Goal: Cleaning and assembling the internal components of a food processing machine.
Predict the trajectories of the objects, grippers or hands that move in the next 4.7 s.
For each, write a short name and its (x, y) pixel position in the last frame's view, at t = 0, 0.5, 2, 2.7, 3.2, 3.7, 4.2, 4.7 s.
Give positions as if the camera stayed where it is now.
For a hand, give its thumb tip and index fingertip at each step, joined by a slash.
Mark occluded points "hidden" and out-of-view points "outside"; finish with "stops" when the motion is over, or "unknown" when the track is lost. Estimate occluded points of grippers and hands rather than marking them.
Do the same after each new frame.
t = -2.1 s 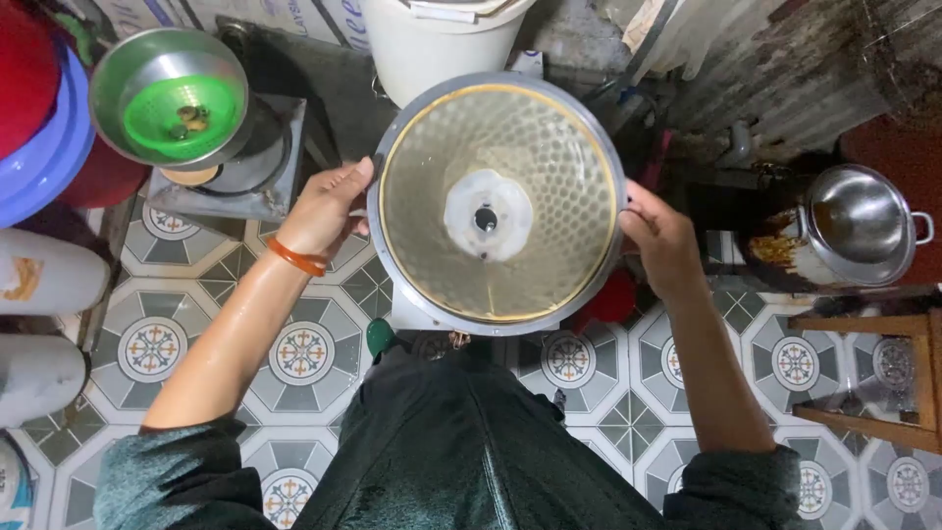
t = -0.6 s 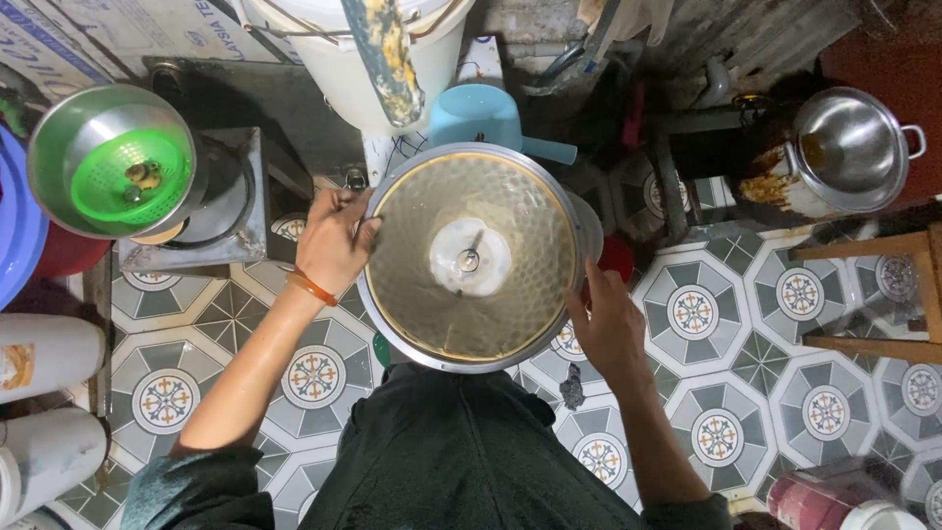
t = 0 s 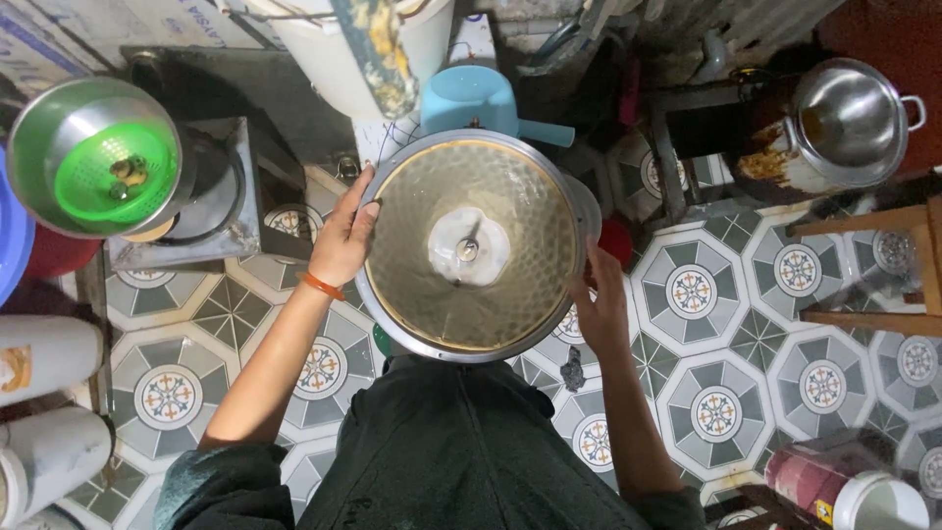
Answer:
conical perforated metal filter basket with yellow rim: (471, 244) (473, 245) (468, 243) (469, 224) (469, 229) stops
left hand: (373, 206)/(371, 168) (367, 234)/(361, 196) (359, 176)/(356, 166) (422, 233)/(426, 223) (445, 251)/(469, 214) (460, 255)/(473, 209) (449, 244)/(460, 216) (454, 274)/(450, 283)
right hand: (573, 276)/(592, 236) (575, 241)/(582, 199) (531, 223)/(537, 171) (482, 273)/(484, 266) (484, 288)/(469, 270) (483, 261)/(478, 240) (483, 291)/(478, 284) (479, 292)/(478, 285)

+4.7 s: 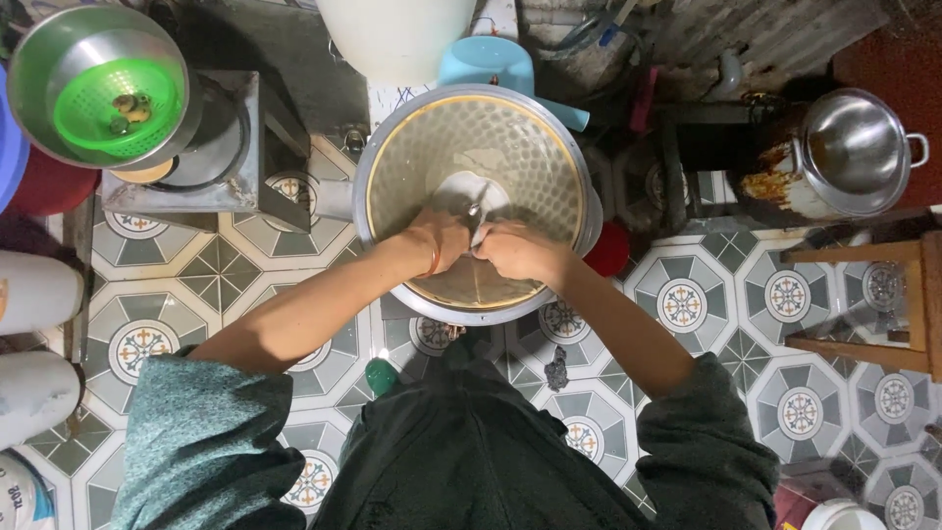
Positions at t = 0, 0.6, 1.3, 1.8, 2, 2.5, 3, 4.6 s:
thin cream plastic disc with center hole: (143, 172) (143, 172) (143, 172) (143, 172) (143, 172) (143, 172) (143, 172) (172, 242)
left hand: (457, 244)/(452, 254) (454, 255)/(461, 253) (392, 248)/(402, 243) (316, 269)/(306, 254) (346, 272)/(347, 256) (243, 296)/(235, 287) (125, 230)/(111, 225) unknown
right hand: (481, 265)/(479, 259) (480, 255)/(473, 257) (611, 277)/(604, 254) (577, 445)/(581, 426) (543, 464)/(539, 455) (363, 368)/(358, 352) (226, 246)/(229, 239) (216, 256)/(248, 229)

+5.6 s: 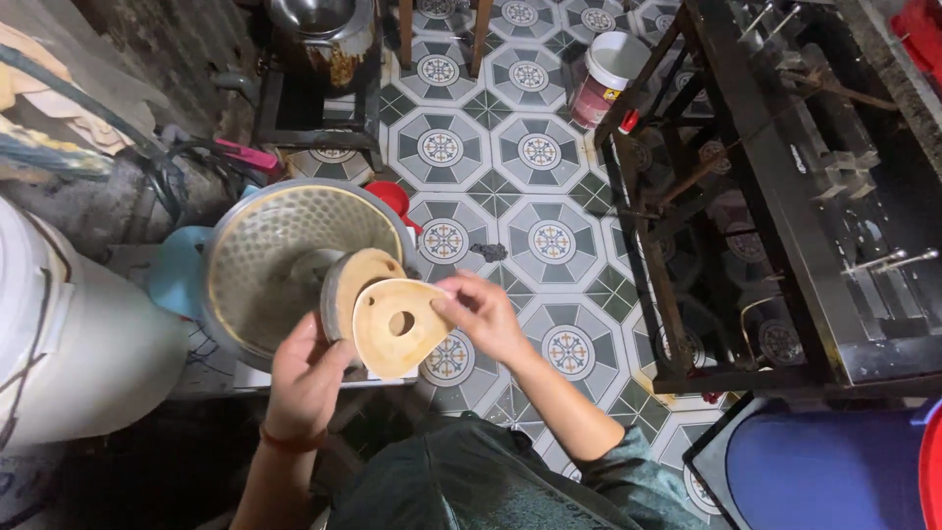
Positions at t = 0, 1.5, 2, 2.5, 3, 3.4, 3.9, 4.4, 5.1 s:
thin cream plastic disc with center hole: (400, 325) (219, 206) (290, 235) (280, 225) (315, 256) (331, 271) (324, 283) (316, 279) (315, 282)
thick tan grinding stone with center hole: (358, 287) (267, 262) (330, 297) (405, 285) (470, 279) (490, 281) (502, 285) (505, 282) (519, 292)
left hand: (351, 338)/(353, 295) (189, 268)/(224, 245) (231, 222)/(287, 228) (264, 208)/(273, 208) (291, 267)/(299, 251) (329, 295)/(332, 291) (330, 310)/(335, 321) (354, 287)/(358, 295) (350, 285)/(353, 295)
right hand: (437, 299)/(431, 291) (315, 254)/(304, 260) (365, 274)/(351, 270) (437, 274)/(426, 271) (506, 277)/(495, 273) (524, 278)/(515, 273) (534, 284)/(524, 273) (539, 280)/(526, 274) (550, 296)/(540, 289)

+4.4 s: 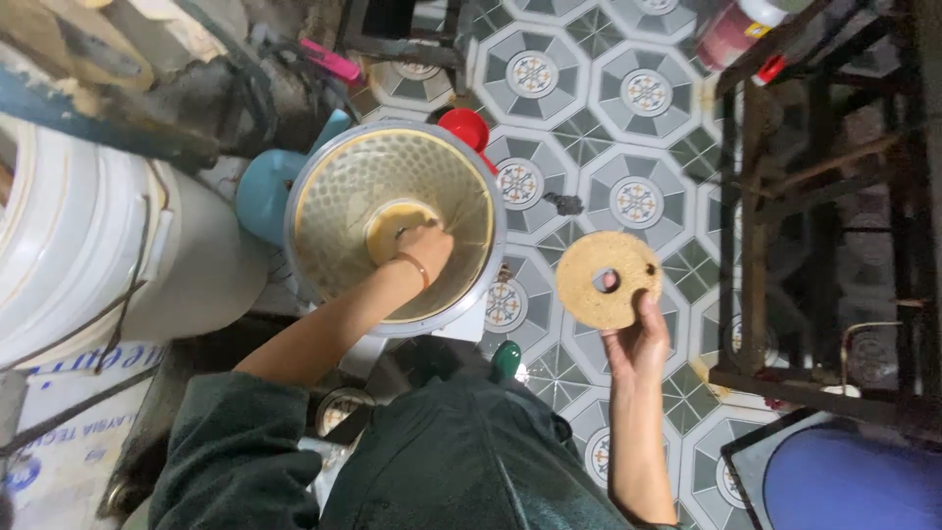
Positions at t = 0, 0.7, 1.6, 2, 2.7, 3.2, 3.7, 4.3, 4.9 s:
left hand: (436, 246)/(439, 254) (433, 242)/(433, 251) (438, 251)/(440, 252) (434, 248)/(441, 246) (401, 250)/(415, 229) (406, 249)/(411, 232) (408, 265)/(419, 239) (437, 241)/(439, 248) (425, 247)/(436, 251)
right hand: (651, 288)/(633, 274) (655, 303)/(643, 291) (654, 296)/(644, 282) (656, 301)/(644, 283) (650, 307)/(638, 291) (648, 304)/(643, 286) (645, 293)/(639, 280) (650, 298)/(639, 283) (649, 285)/(636, 272)

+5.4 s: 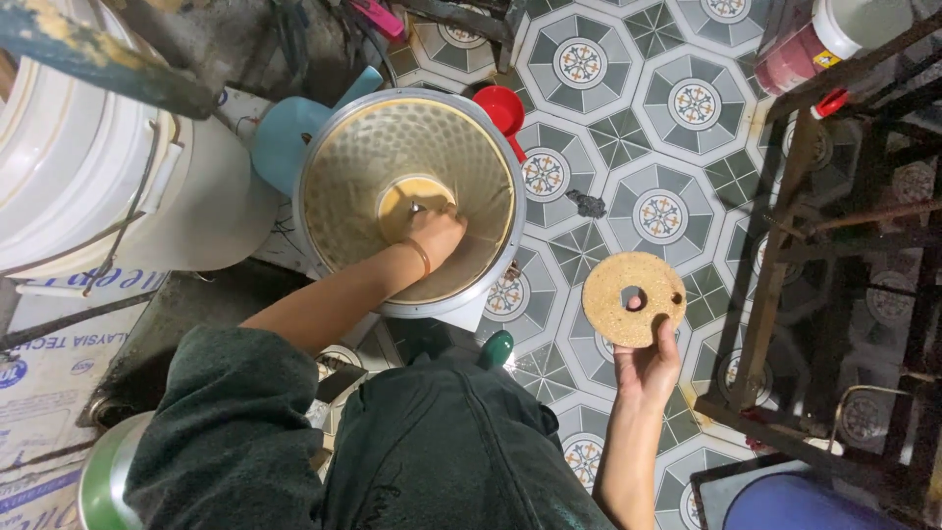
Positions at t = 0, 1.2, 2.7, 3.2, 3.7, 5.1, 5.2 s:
thin cream plastic disc with center hole: (414, 209) (425, 216) (409, 205) (415, 207) (407, 207) (396, 234) (396, 234)
thick tan grinding stone with center hole: (634, 299) (640, 323) (653, 313) (660, 293) (670, 290) (418, 310) (415, 314)
left hand: (450, 224)/(453, 229) (419, 246)/(438, 199) (442, 219)/(444, 232) (441, 236)/(443, 240) (436, 227)/(439, 230) (370, 230)/(435, 247) (360, 254)/(431, 250)
right hand: (672, 319)/(661, 303) (676, 343)/(670, 327) (682, 334)/(680, 313) (697, 311)/(687, 299) (708, 309)/(698, 290) (448, 294)/(451, 283) (448, 300)/(449, 289)

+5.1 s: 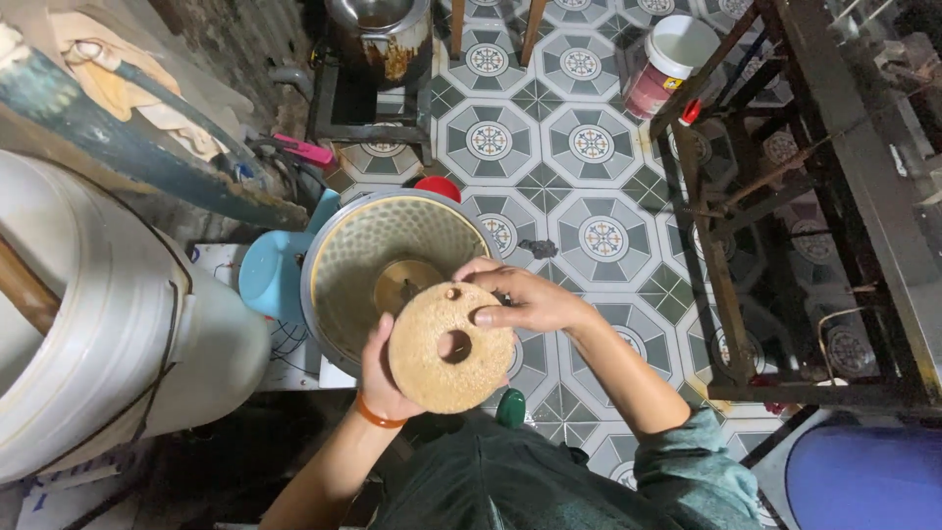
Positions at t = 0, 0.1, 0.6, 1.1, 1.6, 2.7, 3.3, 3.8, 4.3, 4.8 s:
thick tan grinding stone with center hole: (452, 346) (450, 353) (449, 355) (389, 276) (395, 287) (413, 293) stops
left hand: (393, 295)/(450, 290) (389, 318)/(444, 297) (414, 404)/(448, 267) (404, 330)/(407, 226) (399, 333)/(415, 251) (407, 332)/(434, 270) (407, 335)/(436, 271) (412, 332)/(436, 267) (403, 329)/(436, 276) (407, 328)/(441, 277)
right hand: (473, 322)/(469, 318) (475, 327)/(469, 323) (475, 339)/(450, 304) (487, 269)/(486, 235) (489, 273)/(485, 246) (491, 274)/(485, 248) (491, 274)/(486, 247) (483, 261)/(484, 225) stops

